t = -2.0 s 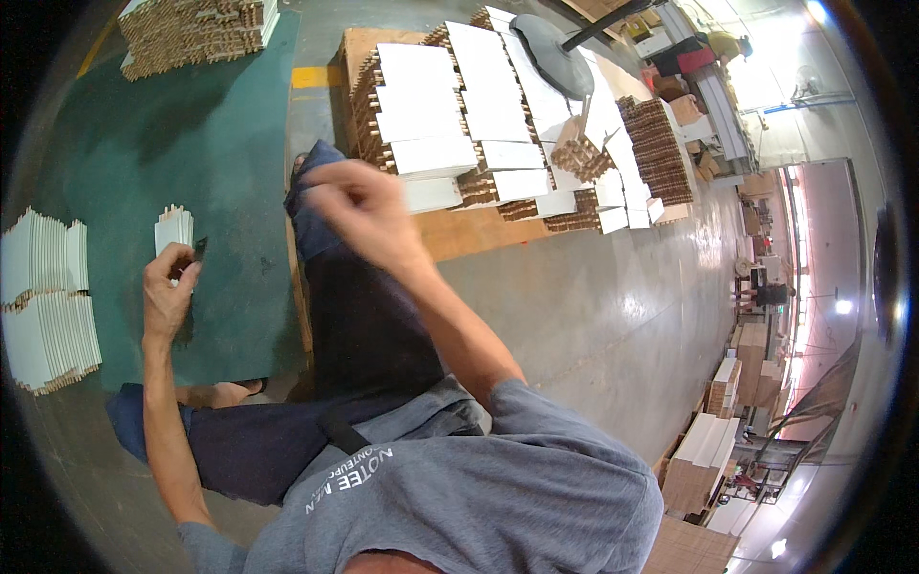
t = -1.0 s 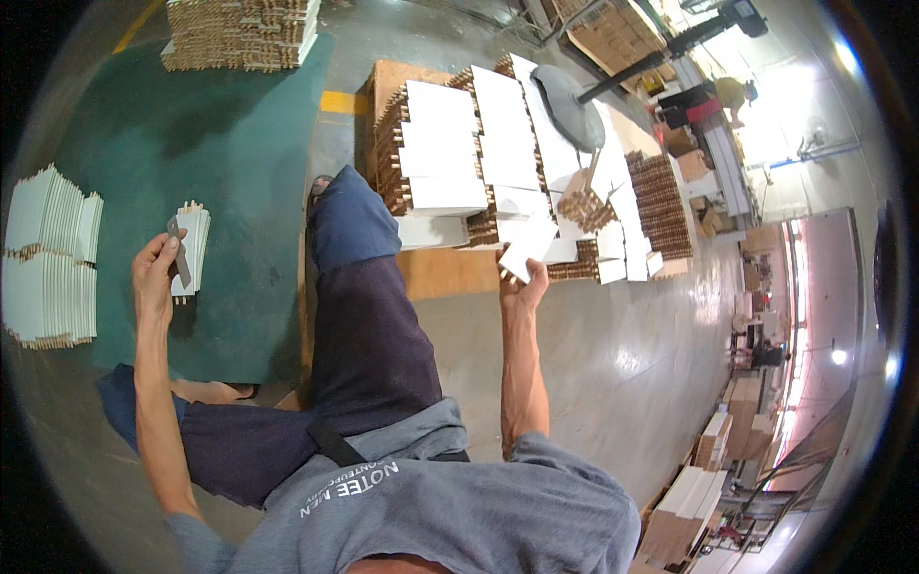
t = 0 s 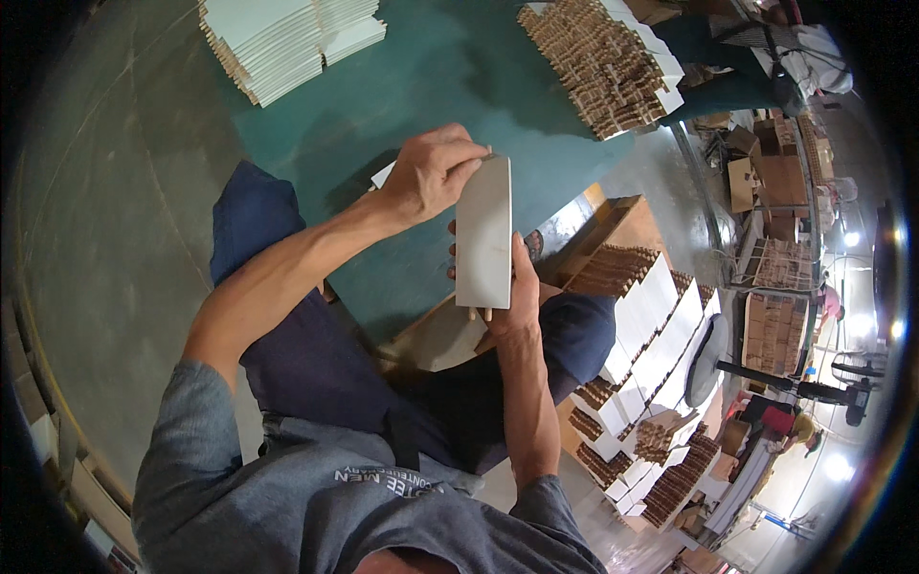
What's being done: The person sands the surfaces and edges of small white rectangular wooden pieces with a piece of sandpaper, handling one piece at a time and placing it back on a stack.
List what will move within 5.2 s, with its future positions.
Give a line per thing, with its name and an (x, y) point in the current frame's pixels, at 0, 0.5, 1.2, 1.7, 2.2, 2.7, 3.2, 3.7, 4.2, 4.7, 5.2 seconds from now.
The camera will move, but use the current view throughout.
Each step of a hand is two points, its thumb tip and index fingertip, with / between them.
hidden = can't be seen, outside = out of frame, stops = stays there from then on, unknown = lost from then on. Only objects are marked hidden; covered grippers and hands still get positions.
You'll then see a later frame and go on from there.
thin metal scraper blade: (485, 155) (517, 209) (502, 155) (532, 296) (502, 180) (516, 239) (515, 196) (520, 202) (523, 202) (494, 145) (459, 85)
white wooden slat with dowels: (484, 232) (513, 228) (504, 231) (547, 242) (521, 258) (512, 256) (502, 259) (502, 264) (506, 262) (452, 226) (424, 174)
left hand: (478, 161)/(487, 153) (503, 219)/(517, 213) (493, 167)/(497, 161) (519, 298)/(532, 295) (493, 186)/(494, 179) (499, 245)/(512, 242) (498, 203)/(507, 192) (503, 213)/(516, 208) (510, 230)/(518, 227) (514, 294)/(518, 285) (514, 244)/(511, 222)
right hand: (519, 237)/(477, 218) (534, 231)/(503, 222) (529, 233)/(493, 217) (564, 233)/(530, 213) (547, 237)/(514, 206) (543, 234)/(510, 211) (536, 236)/(502, 223) (533, 240)/(501, 225) (539, 242)/(512, 224) (487, 204)/(476, 213) (439, 148)/(449, 164)

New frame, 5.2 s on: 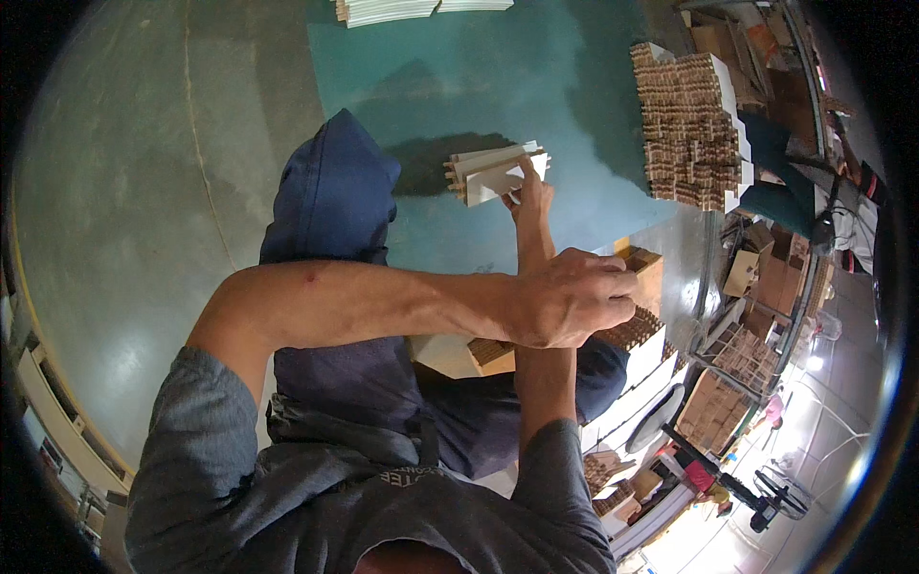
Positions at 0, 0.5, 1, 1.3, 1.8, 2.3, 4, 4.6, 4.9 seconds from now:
thin metal scraper blade: (626, 155) (624, 79) (562, 62) (494, 74) (469, 79) (469, 81) (623, 255) (587, 331) (597, 314)
white wooden slat with dowels: hidden hidden hidden (568, 439) (564, 436) (563, 459) (593, 323) (594, 307) (598, 308)
left hand: (604, 325)/(613, 309) (611, 97)/(611, 86) (554, 71)/(555, 60) (514, 61)/(512, 50) (491, 69)/(488, 60) (491, 67)/(493, 60) (607, 263)/(614, 260) (582, 326)/(591, 322) (576, 323)/(584, 323)
right hand: (522, 154)/(520, 168) (588, 227)/(582, 222) (619, 419)/(619, 408) (546, 429)/(538, 428) (562, 416)/(550, 414) (546, 441)/(555, 434) (589, 314)/(564, 297) (589, 311)/(575, 292) (597, 310)/(585, 287)

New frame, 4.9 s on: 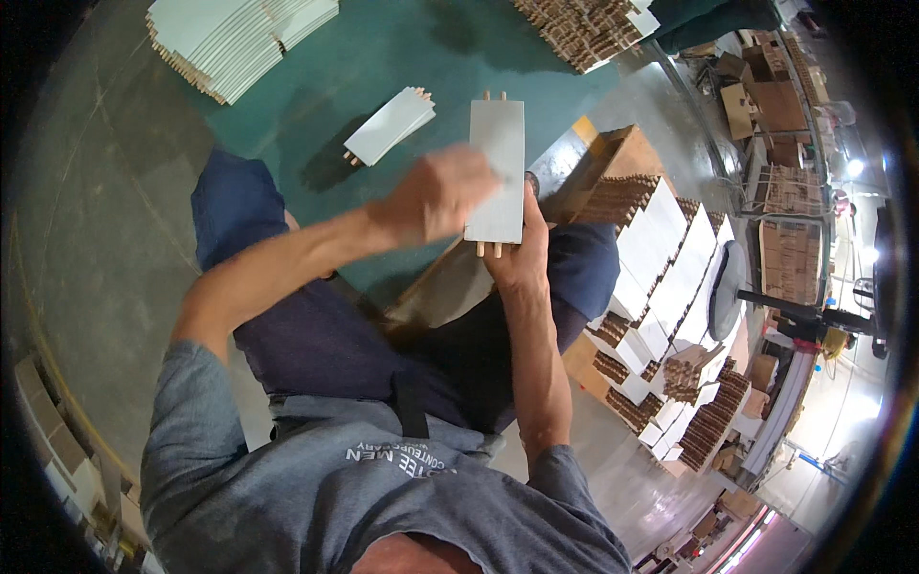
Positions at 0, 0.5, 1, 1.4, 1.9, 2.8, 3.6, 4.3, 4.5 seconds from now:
thin metal scraper blade: (501, 178) (480, 105) (479, 131) (466, 109) (506, 185) hidden hidden hidden (382, 23)
white wooden slat with dowels: (495, 171) (481, 173) (522, 191) (479, 203) (489, 202) (505, 200) (419, 146) (391, 125) (391, 125)
left hand: (483, 199)/(493, 194) (471, 119)/(472, 111) (475, 143)/(477, 133) (457, 119)/(457, 112) (487, 187)/(497, 183) (491, 269)/(508, 260) (502, 194)/(496, 181) (423, 73)/(427, 64) (371, 37)/(374, 27)
right hand: (529, 183)/(495, 168) (517, 183)/(476, 168) (551, 192)/(503, 165) (496, 208)/(471, 171) (530, 188)/(491, 174) (538, 183)/(499, 158) (445, 123)/(441, 137) (426, 129)/(428, 135) (480, 155)/(474, 151)

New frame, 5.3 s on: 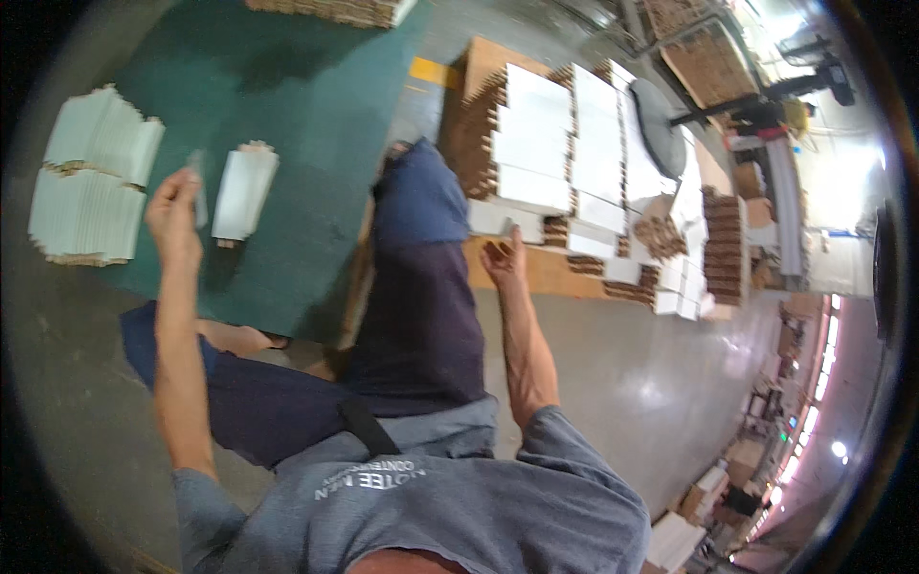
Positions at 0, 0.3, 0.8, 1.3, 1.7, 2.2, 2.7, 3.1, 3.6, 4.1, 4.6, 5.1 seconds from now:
thin metal scraper blade: (197, 187) (211, 181) (206, 168) (213, 151) (238, 153) (263, 152) (242, 138) (241, 148) (241, 162) (252, 159) (270, 156) (335, 232)
white wooden slat with dowels: (505, 221) (515, 229) (556, 270) (348, 146) (287, 207) (304, 191) (296, 189) (303, 184) (320, 199) (306, 225) (313, 218) (328, 190)
left hand: (199, 175)/(197, 167) (208, 171)/(205, 163) (201, 162)/(202, 155) (210, 163)/(213, 156) (234, 165)/(236, 156) (266, 176)/(269, 164) (240, 155)/(240, 148) (328, 243)/(334, 228) (237, 174)/(238, 169) (245, 172)/(247, 164) (270, 176)/(271, 167) (324, 252)/(327, 234)
right hand: (521, 229)/(504, 242) (505, 224)/(500, 226) (559, 275)/(551, 257) (379, 118)/(328, 117) (302, 170)/(267, 193) (329, 163)/(293, 174) (318, 156)/(280, 176) (322, 146)/(282, 159) (332, 150)/(299, 166) (319, 167)/(277, 181) (327, 161)/(289, 171) (340, 136)/(298, 142)

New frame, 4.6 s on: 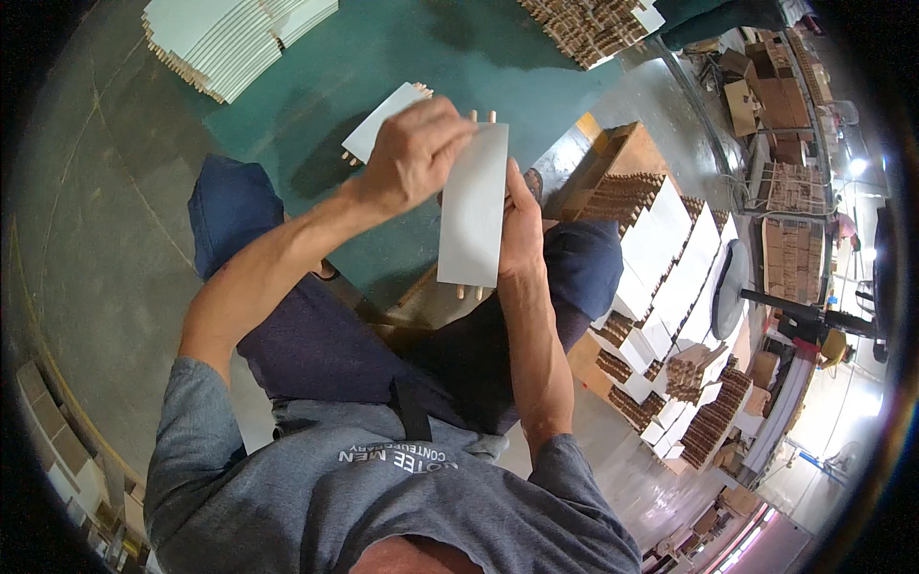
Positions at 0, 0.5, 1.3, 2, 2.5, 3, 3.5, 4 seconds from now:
thin metal scraper blade: (480, 128) (511, 241) (441, 74) outside (294, 10) (308, 50) (320, 80) (327, 77)
white wooden slat with dowels: (472, 205) (502, 191) (504, 201) (408, 140) (383, 125) stops
white wooden slat with dowels: (599, 310) (599, 310) (599, 310) (599, 310) (599, 310) (599, 310) (576, 297) (570, 298)
left hand: (467, 145)/(473, 137) (486, 250)/(504, 240) (428, 93)/(429, 87) (313, 6)/(315, 0) (291, 17)/(295, 10) (310, 35)/(310, 30) (319, 64)/(319, 58) (326, 60)/(327, 54)
right hand: (513, 164)/(475, 149) (539, 153)/(497, 129) (541, 158)/(512, 144) (409, 102)/(426, 121) (404, 103)/(412, 108) (621, 316)/(612, 304) (574, 279)/(553, 279) (558, 292)/(552, 290)

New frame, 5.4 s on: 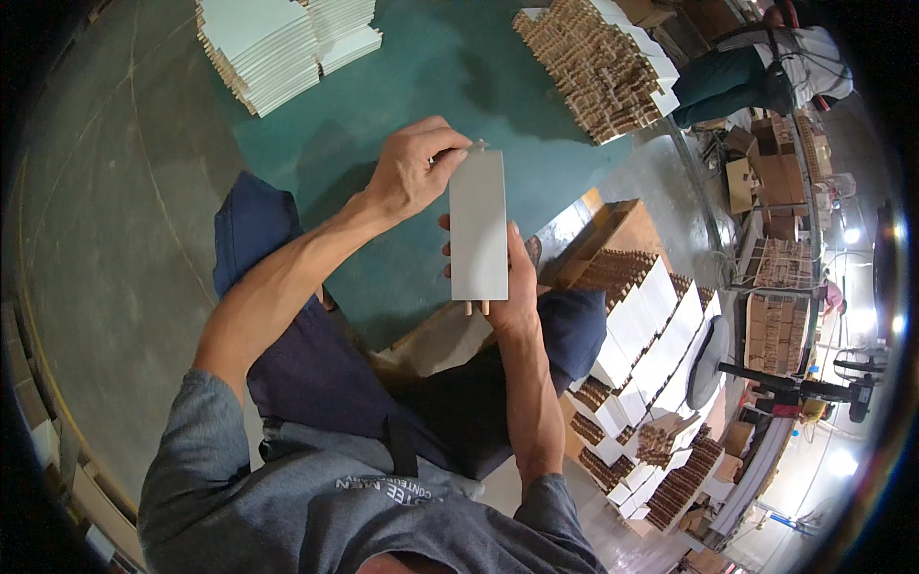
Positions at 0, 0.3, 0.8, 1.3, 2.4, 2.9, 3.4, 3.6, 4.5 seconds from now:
thin metal scraper blade: (475, 146) (502, 218) (503, 209) (505, 195) (521, 220) (490, 179) (506, 198) (499, 184) (513, 220)
white wooden slat with dowels: (478, 225) (491, 219) (494, 216) (495, 226) (526, 260) (489, 261) (492, 261) (485, 263) (503, 252)
left hand: (460, 151)/(464, 146) (480, 222)/(501, 218) (483, 223)/(498, 215) (490, 201)/(496, 196) (507, 225)/(508, 220) (476, 183)/(479, 179) (492, 210)/(499, 204) (487, 186)/(492, 178) (504, 236)/(510, 232)
right hand: (511, 222)/(466, 207) (521, 221)/(481, 212) (529, 223)/(492, 209) (527, 230)/(491, 220) (553, 240)/(520, 226) (531, 235)/(484, 211) (530, 238)/(494, 225) (522, 234)/(481, 227) (541, 230)/(504, 212)

